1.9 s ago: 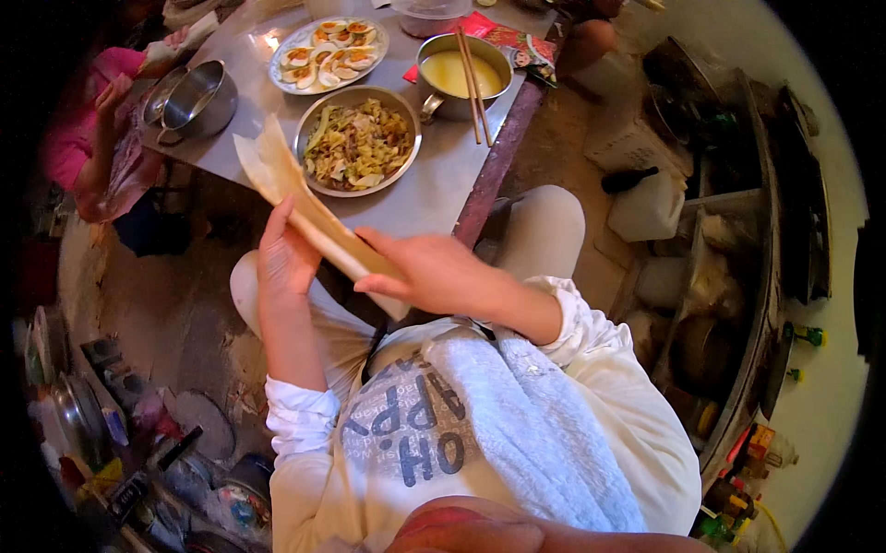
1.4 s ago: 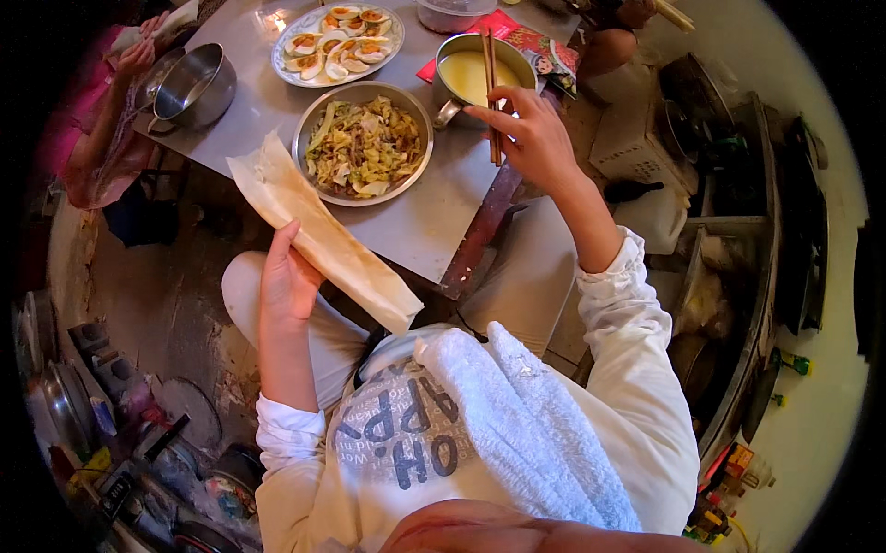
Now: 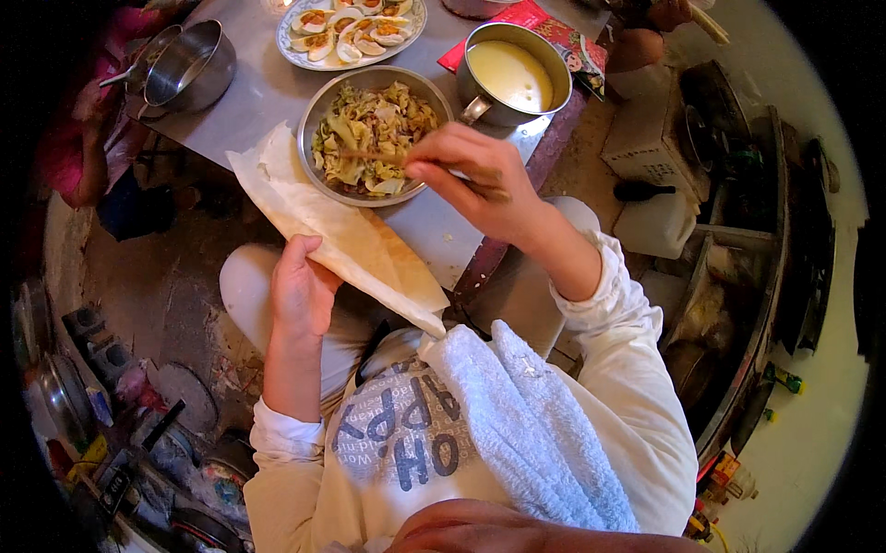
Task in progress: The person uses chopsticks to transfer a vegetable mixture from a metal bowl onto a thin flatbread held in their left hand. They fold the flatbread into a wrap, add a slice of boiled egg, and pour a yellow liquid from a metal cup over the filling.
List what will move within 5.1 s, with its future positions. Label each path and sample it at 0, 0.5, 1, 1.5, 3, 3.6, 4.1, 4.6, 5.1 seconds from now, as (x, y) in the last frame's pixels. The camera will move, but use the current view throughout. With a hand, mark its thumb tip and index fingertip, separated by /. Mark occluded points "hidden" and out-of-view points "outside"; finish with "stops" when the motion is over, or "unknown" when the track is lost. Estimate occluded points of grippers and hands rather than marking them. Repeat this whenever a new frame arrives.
pair of wooden chopsticks: (421, 167) (458, 152) (438, 121) (514, 158) (525, 162) (509, 148) (512, 169) (443, 189) (451, 144)
right hand: (418, 166)/(416, 156) (454, 158)/(449, 145) (439, 123)/(433, 115) (535, 153)/(521, 143) (552, 153)/(543, 148) (513, 146)/(508, 137) (502, 166)/(495, 156) (445, 181)/(436, 165) (461, 138)/(452, 126)

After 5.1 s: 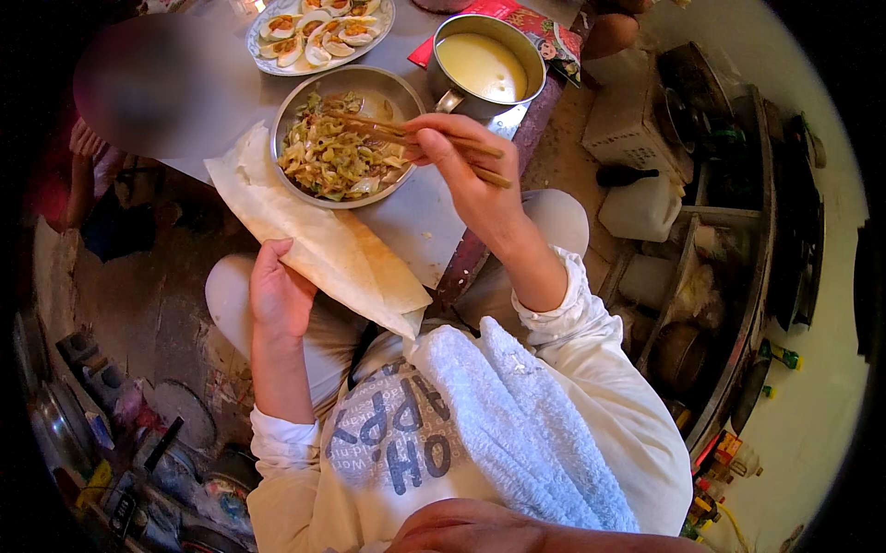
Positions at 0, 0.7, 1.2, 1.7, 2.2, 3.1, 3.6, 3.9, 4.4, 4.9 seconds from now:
pair of wooden chopsticks: (422, 141) (434, 149) (434, 150) (424, 149) (538, 178) (407, 215) (385, 225) (352, 259) (395, 149) (352, 207)
portion of stir-fried cabbage mixture: (331, 155) (331, 155) (331, 155) (331, 155) (331, 155) (322, 158) (307, 172) (297, 188) stops
right hand: (432, 134)/(422, 123) (455, 129)/(441, 133) (456, 129)/(439, 132) (443, 129)/(427, 132) (573, 162)/(554, 159) (413, 221)/(401, 201) (402, 242)/(387, 221) (364, 275)/(346, 253) (407, 158)/(397, 145) (365, 229)/(353, 209)

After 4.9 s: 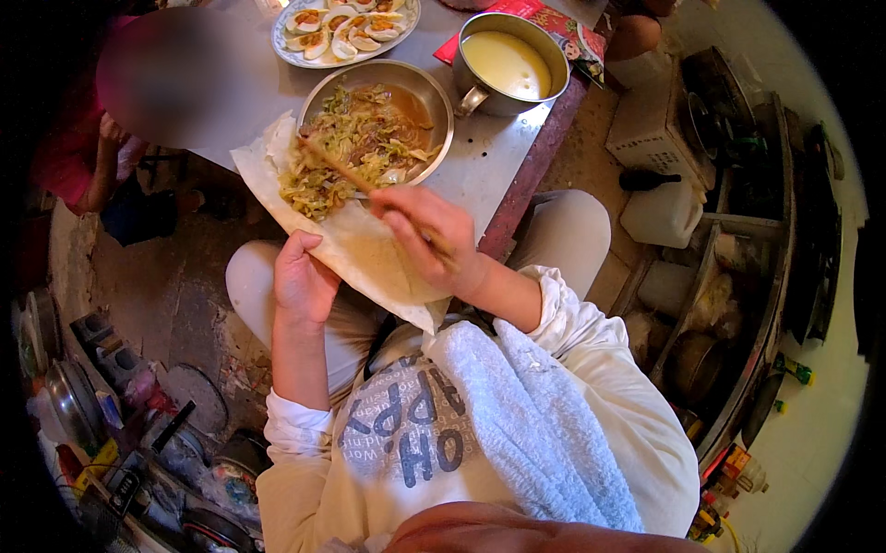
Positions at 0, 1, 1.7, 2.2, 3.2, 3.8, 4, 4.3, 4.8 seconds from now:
pair of wooden chopsticks: (377, 198) (376, 209) (401, 162) (344, 243) (400, 281) (394, 226) (366, 265) (445, 282) (350, 263)
portion of stir-fried cabbage mixture: (317, 177) (309, 178) (312, 179) (306, 183) (307, 185) (309, 192) (307, 189) (304, 197) (305, 199)
left hand: (312, 234)/(331, 205) (311, 236)/(330, 206) (313, 237)/(335, 205) (309, 243)/(332, 213) (268, 213)/(313, 188) (277, 212)/(315, 189) (271, 215)/(312, 190) stops
right hand: (389, 220)/(378, 199) (387, 228)/(375, 208) (408, 174)/(399, 161) (363, 261)/(346, 237) (419, 303)/(408, 286) (404, 245)/(393, 222) (384, 292)/(370, 268) (433, 287)/(420, 260) (369, 283)/(352, 262)

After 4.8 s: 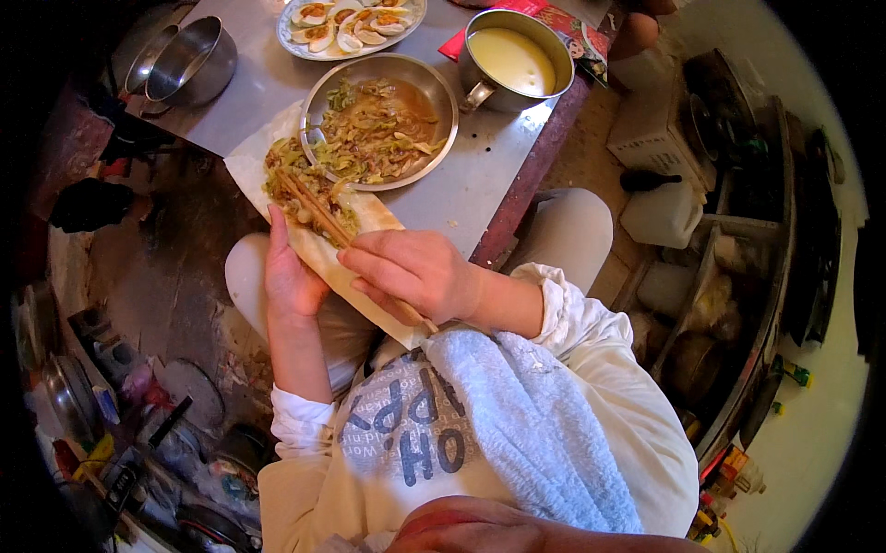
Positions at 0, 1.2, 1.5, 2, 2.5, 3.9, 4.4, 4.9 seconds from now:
thin folded flatbread: (334, 229) (331, 236) (330, 237) (330, 237) (331, 237) (293, 254) (327, 235) (334, 236)
pair of wooden chopsticks: (353, 253) (384, 275) (425, 283) (421, 179) (400, 167) (439, 180) (429, 172) (412, 167)
portion of stir-fried cabbage mixture: (307, 189) (304, 197) (304, 199) (305, 201) (307, 202) (268, 217) (312, 198) (321, 197)
right hand: (371, 274)/(355, 252) (392, 306)/(384, 281) (450, 314)/(439, 290) (441, 167)/(423, 164) (413, 159)/(400, 151) (474, 181)/(455, 167) (497, 155)/(462, 144) (480, 140)/(444, 138)

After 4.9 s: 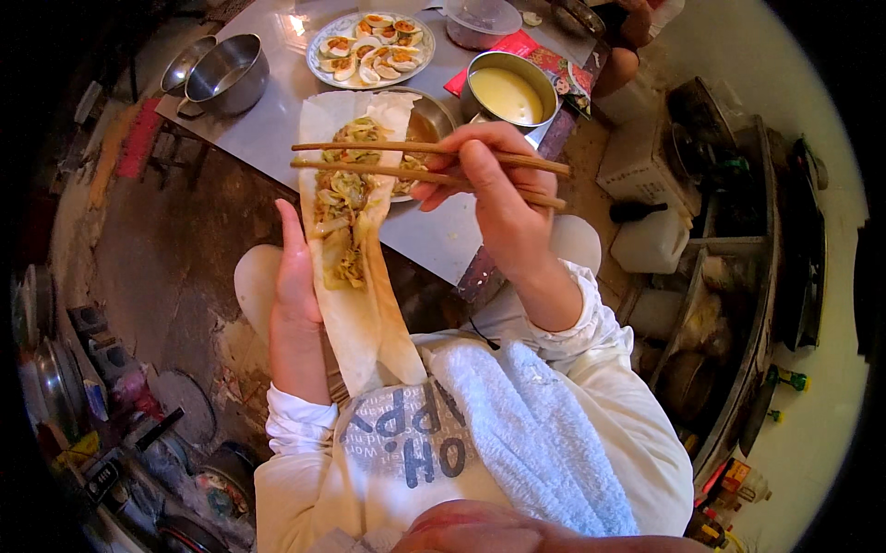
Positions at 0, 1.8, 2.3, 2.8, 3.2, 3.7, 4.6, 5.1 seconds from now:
thin folded flatbread: (352, 235) (354, 184) (355, 187) (347, 206) (350, 204) (355, 208) (349, 212) (347, 212)
pair of wooden chopsticks: (429, 165) (472, 105) (493, 107) (410, 246) (424, 282) (453, 248) (473, 249) (488, 252)
portion of stir-fried cabbage mixture: (343, 200) (345, 152) (344, 150) (328, 165) (324, 166) (330, 175) stops
left hand: (279, 198)/(353, 185) (306, 132)/(358, 119) (308, 135)/(360, 118) (294, 140)/(347, 120) (291, 141)/(341, 122) (290, 141)/(341, 123) (286, 142)/(330, 124) (282, 143)/(327, 125)
right hand: (480, 145)/(454, 145) (536, 86)/(511, 88) (556, 97)/(529, 95) (421, 277)/(418, 258) (436, 307)/(433, 290) (481, 247)/(465, 246) (525, 226)/(503, 232) (554, 222)/(528, 229)

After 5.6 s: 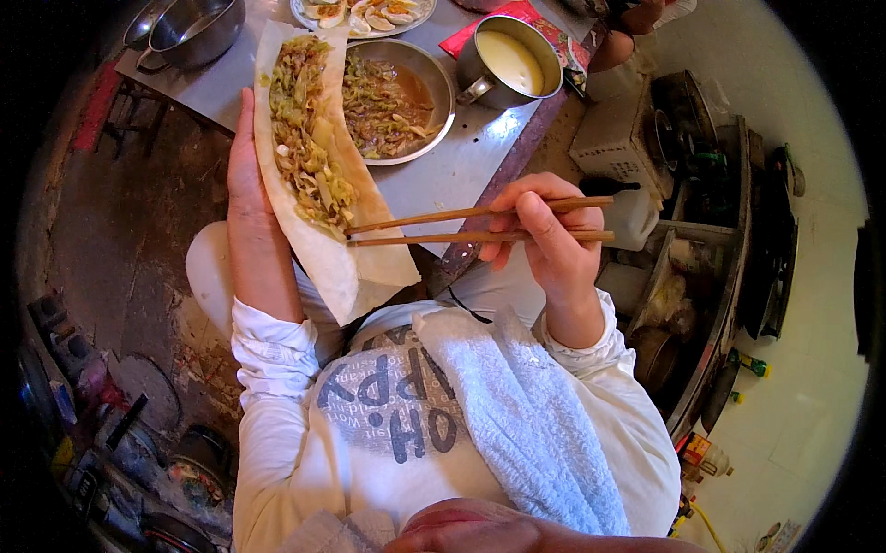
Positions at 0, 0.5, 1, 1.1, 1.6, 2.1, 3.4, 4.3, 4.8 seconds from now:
thin folded flatbread: (321, 174) (321, 176) (318, 173) (316, 176) (317, 168) (317, 168) (293, 169) (304, 102) (191, 132)
pair of wooden chopsticks: (480, 225) (482, 226) (499, 220) (534, 198) (569, 160) (463, 205) (542, 134) (513, 191) (483, 59)
portion of stir-fried cabbage mixture: (306, 137) (304, 137) (302, 135) (300, 135) (306, 130) (302, 130) (279, 129) (288, 83) (237, 97)
left hand: (253, 94)/(304, 76) (249, 95)/(298, 76) (246, 96)/(294, 78) (246, 96)/(296, 77) (251, 92)/(313, 73) (253, 92)/(314, 72) (226, 90)/(287, 67) (178, 105)/(246, 40) (110, 185)/(122, 120)
right hand: (532, 196)/(503, 205) (537, 194)/(508, 204) (579, 186)/(548, 194) (617, 184)/(586, 184) (632, 169)/(608, 161) (524, 195)/(498, 191) (534, 115)/(524, 154) (458, 205)/(435, 120) (420, 86)/(392, 58)

